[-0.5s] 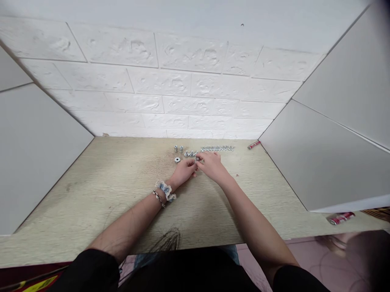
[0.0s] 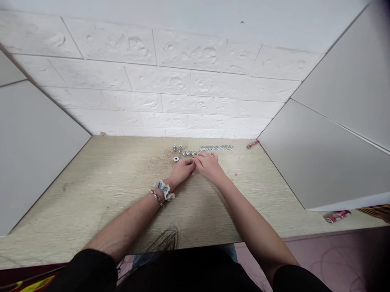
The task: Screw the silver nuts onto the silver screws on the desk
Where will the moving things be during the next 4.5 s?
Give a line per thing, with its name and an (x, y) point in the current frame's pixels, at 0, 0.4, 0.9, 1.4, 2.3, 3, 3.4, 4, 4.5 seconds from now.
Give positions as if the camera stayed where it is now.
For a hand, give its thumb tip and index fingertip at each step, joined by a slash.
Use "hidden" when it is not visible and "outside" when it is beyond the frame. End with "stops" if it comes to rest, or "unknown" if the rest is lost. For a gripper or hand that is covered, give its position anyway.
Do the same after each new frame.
silver nut: hidden hidden hidden (181, 146) hidden (197, 161) (197, 163) (197, 161) (197, 160)
left hand: (196, 164)/(195, 170) (197, 164)/(196, 168) (199, 163)/(200, 163) (200, 165)/(198, 170) (198, 166)/(197, 171) (199, 163)/(198, 169) (199, 165)/(198, 171) (200, 169)/(199, 176) (198, 162)/(197, 170)
right hand: (195, 158)/(191, 159) (195, 158)/(191, 159) (195, 159)/(191, 158) (180, 147)/(180, 148) (196, 158)/(190, 156) (198, 161)/(193, 157) (199, 162)/(192, 163) (197, 157)/(195, 156) (198, 155)/(190, 155)

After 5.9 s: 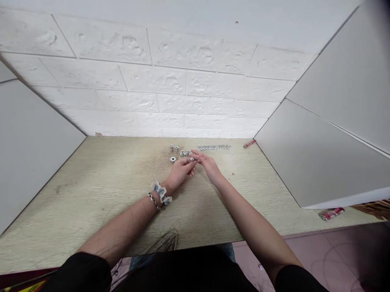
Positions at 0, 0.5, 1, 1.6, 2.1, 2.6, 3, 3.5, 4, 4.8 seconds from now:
silver nut: (193, 159) (192, 161) (190, 161) (191, 163) (191, 161) (190, 160) (190, 159) (190, 160) (190, 161) (199, 165)
left hand: (198, 161)/(195, 168) (191, 155)/(195, 160) (190, 155)/(184, 146) (191, 155)/(187, 147) (193, 158)/(188, 147) (196, 160)/(185, 146) (189, 154)/(180, 144) (199, 162)/(187, 147) (189, 154)/(177, 146) (197, 161)/(189, 147)
right hand: (200, 152)/(189, 158) (200, 153)/(193, 155) (203, 155)/(187, 159) (198, 157)/(184, 157) (190, 164)/(188, 161) (187, 170)/(184, 154) (192, 161)/(190, 159) (189, 170)/(183, 155) (191, 164)/(186, 157) (191, 166)/(185, 162)

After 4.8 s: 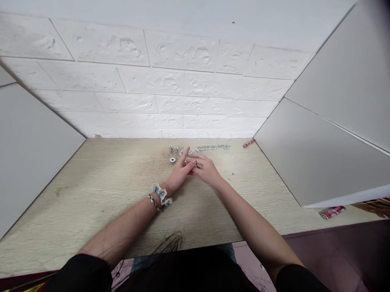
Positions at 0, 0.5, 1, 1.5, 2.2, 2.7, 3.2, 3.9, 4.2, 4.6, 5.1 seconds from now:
silver screw: (197, 165) (196, 163) (194, 160) (203, 153) stops
silver nut: (198, 165) (196, 162) (195, 160) (203, 152) stops
silver screw: hidden hidden hidden hidden hidden hidden hidden (197, 165) (198, 180) hidden hidden
left hand: (197, 161)/(188, 148) (195, 159)/(197, 155) (194, 157)/(194, 154) (201, 170)/(204, 171) (202, 168)/(204, 170) (202, 169)/(204, 171) (202, 170)/(204, 171) (201, 167)/(200, 169) (203, 180)/(200, 186) (203, 180)/(207, 174) (199, 174)/(201, 174)
right hand: (191, 166)/(184, 162) (191, 163)/(187, 164) (193, 160)/(192, 163) (203, 154)/(201, 155) (203, 152)/(200, 153) (206, 147)/(204, 148) (197, 146)/(197, 147) (195, 162)/(196, 165) (174, 161)/(174, 159) (172, 162)/(173, 160) (173, 156)/(173, 155)

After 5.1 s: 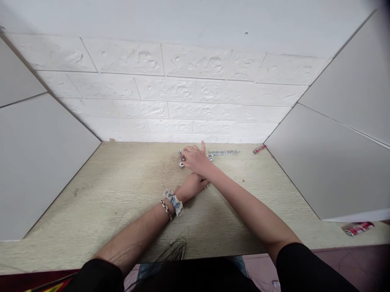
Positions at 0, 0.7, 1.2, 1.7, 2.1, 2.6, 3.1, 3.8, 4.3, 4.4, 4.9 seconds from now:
silver washer: (183, 159) (205, 167) (201, 172) (200, 173) (200, 173) (200, 175) (200, 173) hidden hidden hidden hidden
silver nut: hidden hidden hidden hidden hidden (180, 151) (191, 145) (199, 166) (199, 167) (199, 167) hidden
left hand: (208, 180)/(210, 180) (203, 167)/(205, 170) (200, 165)/(205, 169) (201, 164)/(205, 167) (202, 164)/(206, 170) (203, 166)/(207, 171) (199, 162)/(206, 171) (206, 171)/(205, 168) (207, 171)/(206, 168) (207, 170)/(206, 169) (210, 174)/(210, 176)
right hand: (183, 161)/(183, 159) (205, 171)/(203, 168) (203, 174)/(199, 173) (197, 152)/(193, 152) (180, 153)/(178, 151) (181, 152)/(179, 154) (189, 146)/(186, 144) (200, 165)/(195, 163) (200, 168)/(194, 167) (200, 167)/(195, 167) (200, 165)/(205, 168)

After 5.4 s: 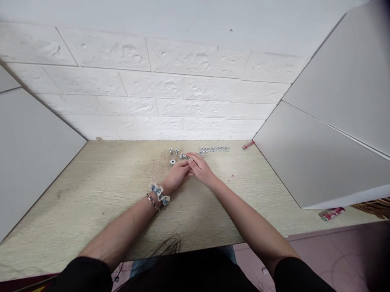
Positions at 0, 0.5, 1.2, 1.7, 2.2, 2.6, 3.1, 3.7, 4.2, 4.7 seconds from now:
left hand: (196, 165)/(196, 168) (195, 165)/(196, 166) (193, 164)/(194, 161) (189, 158)/(192, 158) (190, 159)/(193, 155) (198, 166)/(197, 157) (186, 156)/(183, 150) (198, 166)/(193, 154) (187, 156)/(185, 150) (196, 162)/(193, 154)
right hand: (189, 160)/(184, 156) (188, 162)/(189, 157) (188, 162)/(185, 159) (192, 161)/(188, 157) (189, 162)/(186, 160) (189, 169)/(185, 160) (184, 167)/(182, 157) (187, 166)/(188, 152) (189, 162)/(184, 157) (188, 167)/(187, 154)

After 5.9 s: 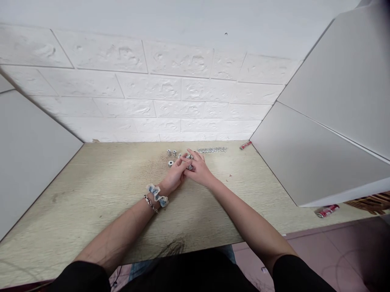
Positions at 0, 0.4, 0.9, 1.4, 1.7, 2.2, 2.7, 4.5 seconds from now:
silver screw: (190, 167) (184, 162) (191, 166) (190, 164) (190, 163) (190, 161) (206, 155) (205, 156)
silver washer: (190, 167) (183, 162) (190, 166) hidden hidden hidden (206, 156) (205, 157)
silver nut: (191, 167) (184, 161) (191, 166) (191, 164) (191, 162) (190, 160) (206, 154) (205, 155)
left hand: (192, 162)/(190, 153) (184, 157)/(183, 151) (191, 161)/(189, 153) (187, 158)/(182, 151) (190, 159)/(188, 153) (185, 156)/(194, 161) (187, 157)/(195, 164) (200, 173)/(200, 179)
right hand: (184, 170)/(181, 159) (188, 162)/(186, 162) (185, 169)/(181, 161) (186, 165)/(184, 163) (188, 164)/(186, 166) (190, 161)/(189, 162) (206, 155)/(205, 156) unknown

